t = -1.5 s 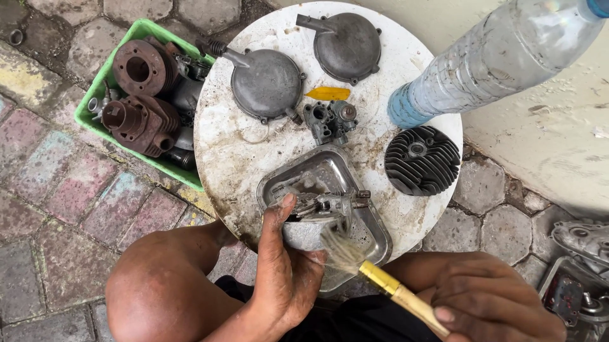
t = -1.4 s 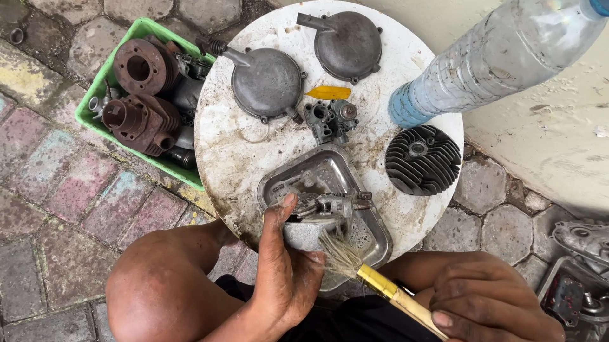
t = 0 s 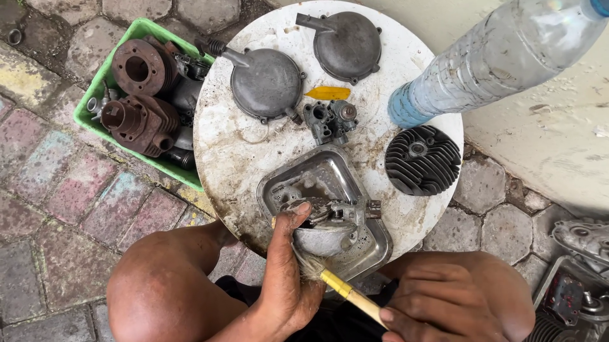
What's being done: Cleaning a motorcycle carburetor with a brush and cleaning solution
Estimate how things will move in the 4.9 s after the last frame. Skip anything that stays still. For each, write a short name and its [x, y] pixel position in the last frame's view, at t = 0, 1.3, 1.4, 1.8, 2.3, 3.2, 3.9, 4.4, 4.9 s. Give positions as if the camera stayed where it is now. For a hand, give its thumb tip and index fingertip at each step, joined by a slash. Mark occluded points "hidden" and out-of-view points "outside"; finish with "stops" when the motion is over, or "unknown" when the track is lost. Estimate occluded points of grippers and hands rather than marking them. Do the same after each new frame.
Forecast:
wooden brush with yellow ferrule: [346, 291] [405, 273] [407, 275] [406, 290] [399, 289] [400, 282] [393, 285] [404, 271] [403, 277]
left hand: [301, 207]/[321, 206] [290, 211]/[311, 208] [290, 210]/[313, 207] [300, 210]/[312, 211] [292, 208]/[310, 205] [295, 207]/[313, 205] [295, 205]/[311, 205] [287, 207]/[307, 204] [290, 208]/[311, 206]
right hand: [388, 336]/[388, 315] [449, 328]/[449, 307] [446, 336]/[452, 311] [442, 321]/[469, 331] [436, 322]/[459, 329] [430, 308]/[467, 326] [434, 307]/[460, 325] [465, 296]/[457, 313] [448, 319]/[452, 300]

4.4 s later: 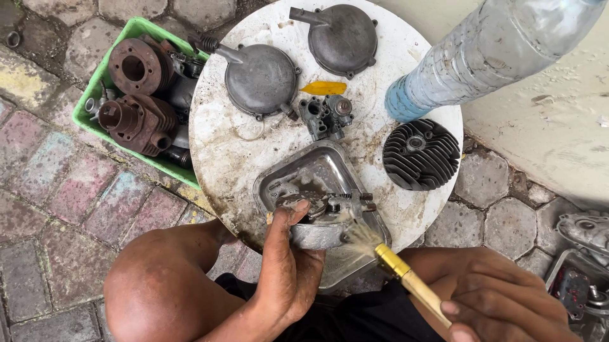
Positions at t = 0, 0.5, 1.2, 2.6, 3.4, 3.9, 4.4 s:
wooden brush with yellow ferrule: [402, 270] [400, 277] [398, 280] [404, 279] [395, 284] stops
left hand: [283, 207]/[304, 203] [286, 208]/[308, 205] [294, 209]/[308, 210] [301, 209]/[310, 214] [309, 210]/[307, 218] [308, 211]/[313, 213] [303, 209]/[312, 211]
right hand: [464, 295]/[456, 313] [446, 319]/[450, 299] [446, 310]/[457, 298] [443, 328]/[451, 311] [474, 265]/[459, 270] [483, 275]/[473, 290] [501, 273]/[475, 273]

